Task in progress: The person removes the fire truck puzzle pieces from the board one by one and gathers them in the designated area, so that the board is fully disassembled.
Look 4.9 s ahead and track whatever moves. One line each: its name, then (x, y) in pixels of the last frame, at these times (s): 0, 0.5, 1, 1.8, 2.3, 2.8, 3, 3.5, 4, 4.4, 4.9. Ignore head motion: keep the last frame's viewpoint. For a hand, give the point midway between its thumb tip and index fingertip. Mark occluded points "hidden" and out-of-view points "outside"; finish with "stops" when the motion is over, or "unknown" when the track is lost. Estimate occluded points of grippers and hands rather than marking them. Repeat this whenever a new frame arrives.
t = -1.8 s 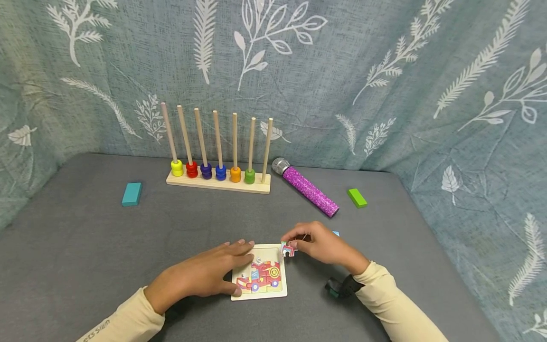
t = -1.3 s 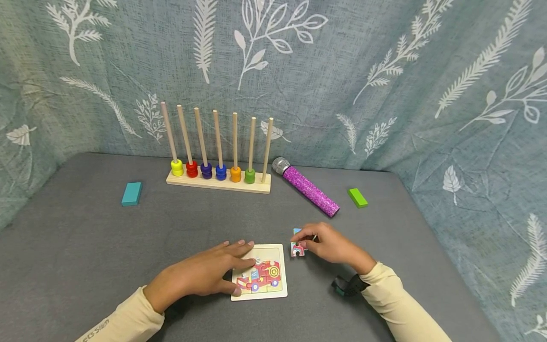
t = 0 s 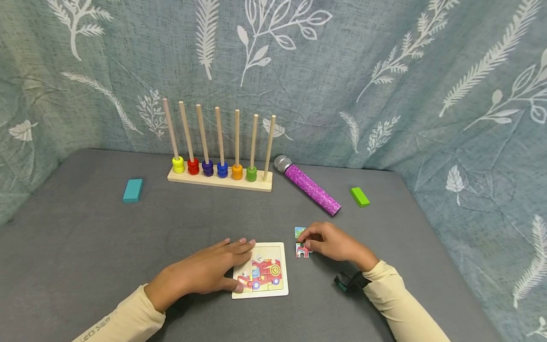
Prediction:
red puzzle piece with blue cab window: (261, 269) (261, 269) (261, 269) (261, 269) (261, 269) (261, 269) (261, 269) (261, 268) (263, 268) (266, 263) (285, 257)
right hand: (291, 240) (286, 239) (267, 248) (261, 252) (254, 255) (254, 256) (252, 256) (250, 256) (254, 261) (255, 255) (270, 246)

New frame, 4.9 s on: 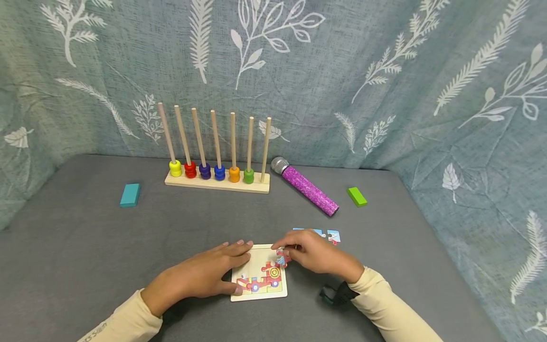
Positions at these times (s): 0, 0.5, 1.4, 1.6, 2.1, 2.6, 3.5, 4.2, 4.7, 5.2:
red puzzle piece with blue cab window: (283, 258) (295, 254) (315, 249) (317, 249) (319, 252) (319, 252) hidden hidden hidden hidden
right hand: (268, 248) (281, 242) (302, 238) (304, 240) (306, 239) (307, 241) (281, 245) (262, 254) (259, 256) (258, 259)

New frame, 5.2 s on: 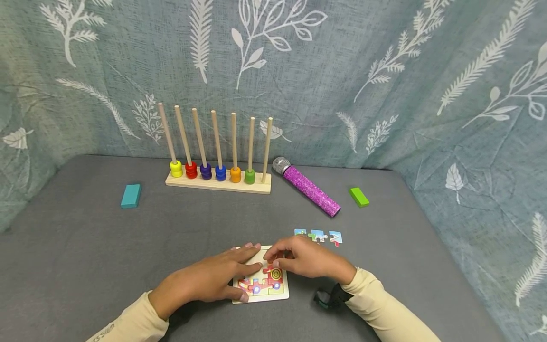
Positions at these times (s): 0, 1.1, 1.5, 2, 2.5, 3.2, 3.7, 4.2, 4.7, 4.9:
red puzzle piece with yellow hose reel: (275, 274) (274, 273) (277, 267) (296, 256) (317, 249) (334, 247) (336, 252) (336, 253) hidden hidden
right hand: (259, 260) (261, 270) (265, 261) (283, 250) (304, 242) (320, 241) (321, 246) (321, 246) (308, 247) (298, 251)

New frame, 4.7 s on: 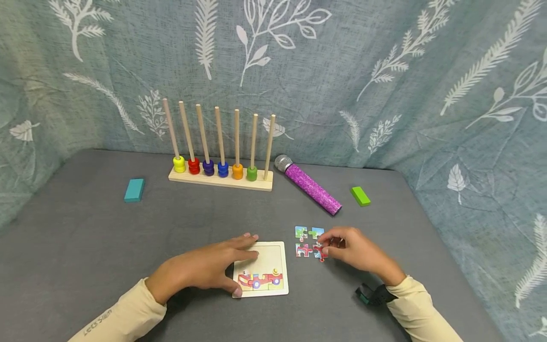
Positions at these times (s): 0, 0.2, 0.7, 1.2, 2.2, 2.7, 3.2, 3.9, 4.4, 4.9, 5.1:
corner puzzle piece with red bumper: (244, 281) (244, 281) (244, 281) (244, 281) (244, 281) (247, 282) (245, 284) (254, 280) (278, 270) (292, 269) (296, 269)
right hand: (309, 245) (298, 248) (273, 256) (256, 267) (241, 278) (239, 275) (233, 279) (243, 271) (264, 261) (276, 255) (282, 256)

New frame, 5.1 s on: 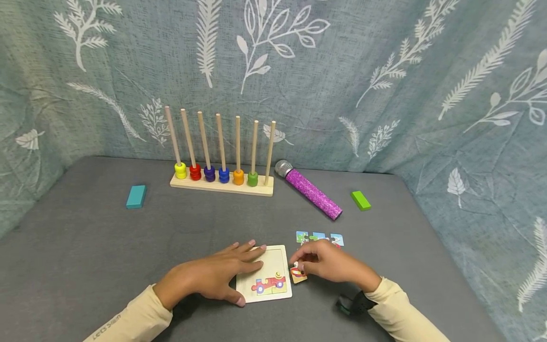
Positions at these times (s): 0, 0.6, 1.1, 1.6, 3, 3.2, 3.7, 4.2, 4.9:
edge puzzle piece with blue front wheel: (262, 287) (262, 287) (262, 287) (262, 287) (262, 287) (262, 287) (262, 287) (262, 288) (274, 274)
right hand: (283, 261) (294, 260) (294, 263) (292, 255) (257, 278) (257, 280) (255, 280) (255, 281) (267, 265)

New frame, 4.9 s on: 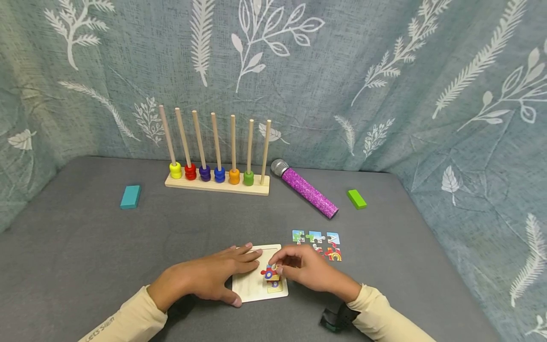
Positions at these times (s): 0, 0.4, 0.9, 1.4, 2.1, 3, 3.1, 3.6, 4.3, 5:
edge puzzle piece with blue front wheel: (270, 273) (284, 271) (303, 258) (313, 269) (318, 273) (321, 274) (321, 274) hidden hidden hidden
right hand: (262, 264) (275, 262) (294, 251) (304, 260) (308, 265) (310, 261) (309, 260) (288, 270) (271, 276) (265, 274)

